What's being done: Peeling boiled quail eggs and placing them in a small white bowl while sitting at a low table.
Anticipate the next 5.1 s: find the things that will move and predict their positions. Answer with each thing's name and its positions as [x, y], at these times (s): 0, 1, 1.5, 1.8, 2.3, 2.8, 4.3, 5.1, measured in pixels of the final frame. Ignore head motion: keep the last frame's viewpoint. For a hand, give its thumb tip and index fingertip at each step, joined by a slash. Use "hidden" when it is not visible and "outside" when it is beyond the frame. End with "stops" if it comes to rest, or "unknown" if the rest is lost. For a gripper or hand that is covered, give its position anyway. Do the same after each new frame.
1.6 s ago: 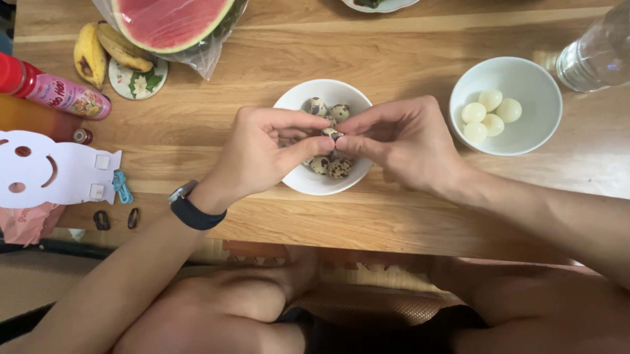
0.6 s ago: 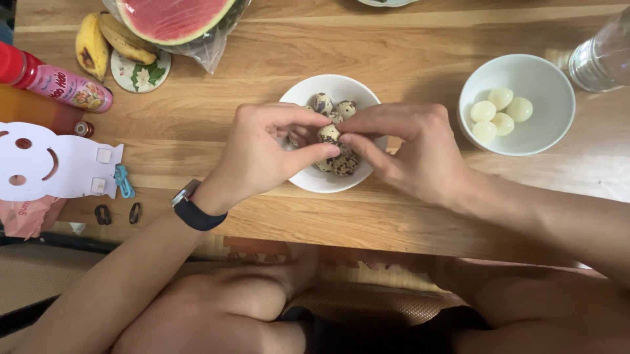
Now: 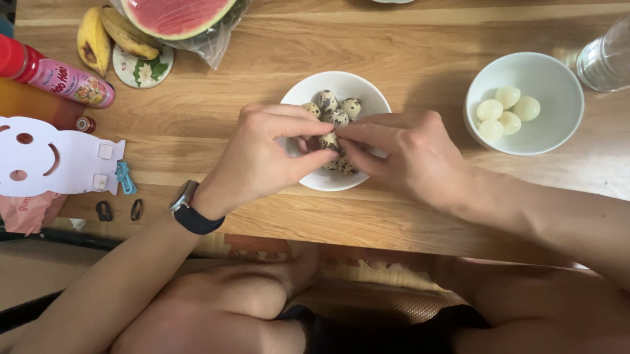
right hand: [347, 144]/[339, 129] [351, 140]/[342, 127] [345, 144]/[338, 132] [342, 144]/[341, 132] [341, 143]/[345, 130] [353, 142]/[345, 135] [346, 130]/[344, 135] [352, 124]/[346, 135]

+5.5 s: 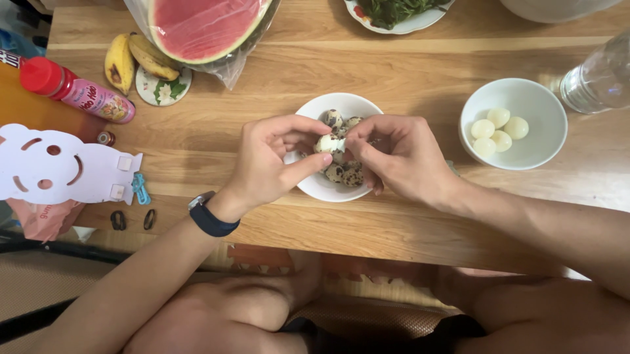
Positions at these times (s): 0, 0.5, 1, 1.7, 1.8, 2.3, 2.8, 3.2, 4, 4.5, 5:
left hand: [327, 160]/[328, 131] [318, 157]/[321, 130] [323, 163]/[328, 137] [340, 168]/[337, 141] [339, 165]/[337, 141] [331, 161]/[332, 139] [326, 155]/[328, 131] [333, 155]/[330, 135] [335, 156]/[329, 138] stops
right hand: [352, 140]/[347, 149] [347, 159]/[339, 154] [344, 150]/[337, 143] [347, 147]/[341, 146] [348, 145]/[343, 144] [351, 135]/[347, 138] [344, 156]/[341, 146] [343, 145]/[335, 139] [348, 145]/[338, 134] [352, 148]/[345, 136] [348, 141]/[349, 135]

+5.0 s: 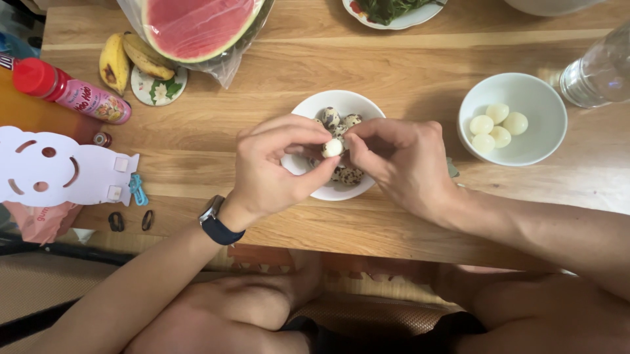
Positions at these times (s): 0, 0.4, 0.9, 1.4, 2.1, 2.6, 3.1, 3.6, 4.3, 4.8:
quail egg: [333, 148] [327, 142] [330, 142] [325, 154] [325, 144] [322, 140] [317, 137] [305, 116] [335, 129] [340, 133]
left hand: [333, 157]/[330, 140] [327, 152]/[323, 130] [327, 156]/[332, 126] [323, 148]/[327, 135] [320, 143]/[329, 127] [324, 144]/[327, 126] [320, 146]/[325, 121] [295, 106]/[315, 96] [332, 120]/[340, 117] [338, 124]/[345, 121]
right hand: [347, 140]/[349, 134] [354, 131]/[344, 136] [350, 137]/[347, 137] [351, 137]/[350, 136] [359, 132]/[357, 130] [362, 130]/[358, 134] [365, 126]/[362, 128] [355, 152]/[347, 143] [360, 140]/[367, 127] [359, 141]/[370, 131]

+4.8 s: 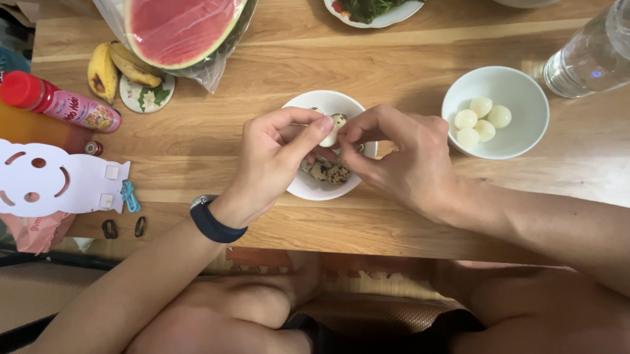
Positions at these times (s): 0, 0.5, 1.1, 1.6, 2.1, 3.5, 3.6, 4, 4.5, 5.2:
quail egg: [327, 134] [322, 114] [400, 110] [472, 106] stops
quail egg: [306, 147] [306, 147] [302, 153] [299, 157] [318, 151] [335, 142] [333, 141] [331, 139] stops
left hand: [323, 125]/[330, 122] [325, 110]/[328, 98] [512, 89]/[522, 62] [291, 163]/[298, 143] [319, 154]/[327, 145] [321, 144]/[329, 128] [323, 146]/[331, 126] [325, 142]/[334, 124] [326, 142]/[335, 134] [331, 158]/[332, 119]
right hand: [345, 141]/[354, 131] [356, 147]/[357, 137] [358, 175]/[349, 158] [364, 149]/[343, 141] [334, 174]/[328, 142] [335, 154]/[337, 129] [336, 151]/[338, 129] [340, 148]/[340, 127] [342, 151]/[336, 126] [348, 144]/[345, 129]

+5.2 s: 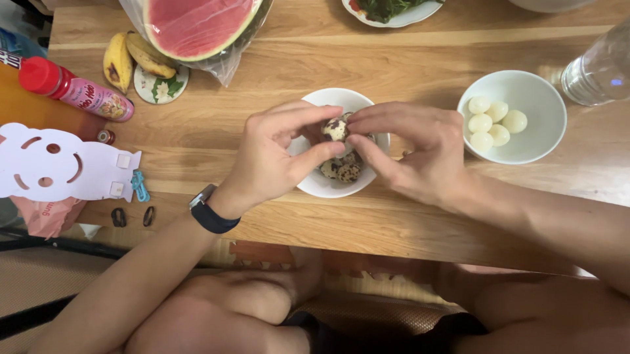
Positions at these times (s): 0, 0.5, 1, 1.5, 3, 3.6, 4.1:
quail egg: [335, 130] [332, 138] [328, 141] [331, 141] [331, 147] [334, 143] [335, 134]
left hand: [337, 151]/[340, 112] [331, 150]/[328, 123] [327, 152]/[330, 127] [332, 158]/[334, 127] [337, 164]/[330, 135] [341, 161]/[331, 130] [336, 152]/[338, 113]
right hand: [355, 138]/[353, 123] [344, 149]/[343, 131] [346, 142]/[344, 132] [350, 134]/[351, 127] [345, 141]/[343, 134] [344, 138]/[341, 131] [356, 122]/[350, 120]

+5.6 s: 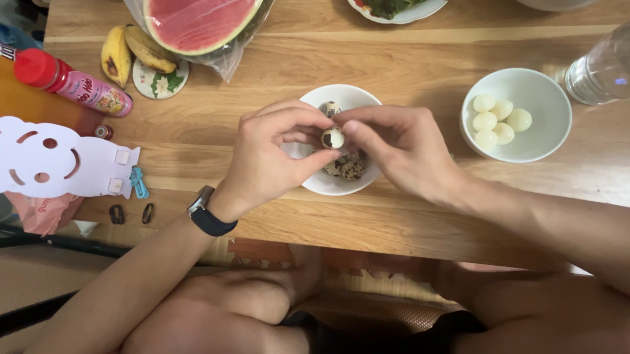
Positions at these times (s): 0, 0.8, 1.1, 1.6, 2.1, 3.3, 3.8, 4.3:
quail egg: [333, 139] [339, 144] [329, 135] [324, 130] [330, 134] [333, 149] [329, 141] [318, 138]
left hand: [334, 151]/[333, 124] [335, 154]/[337, 131] [335, 148]/[322, 122] [327, 147]/[323, 115] [325, 143]/[331, 121] [329, 152]/[331, 117] [322, 150]/[327, 125] [314, 140]/[316, 121]
right hand: [349, 133]/[339, 123] [349, 133]/[355, 125] [353, 127]/[356, 119] [347, 142]/[345, 133] [348, 140]/[339, 135] [345, 141]/[350, 131] [351, 126]/[351, 120] [344, 148]/[340, 131]

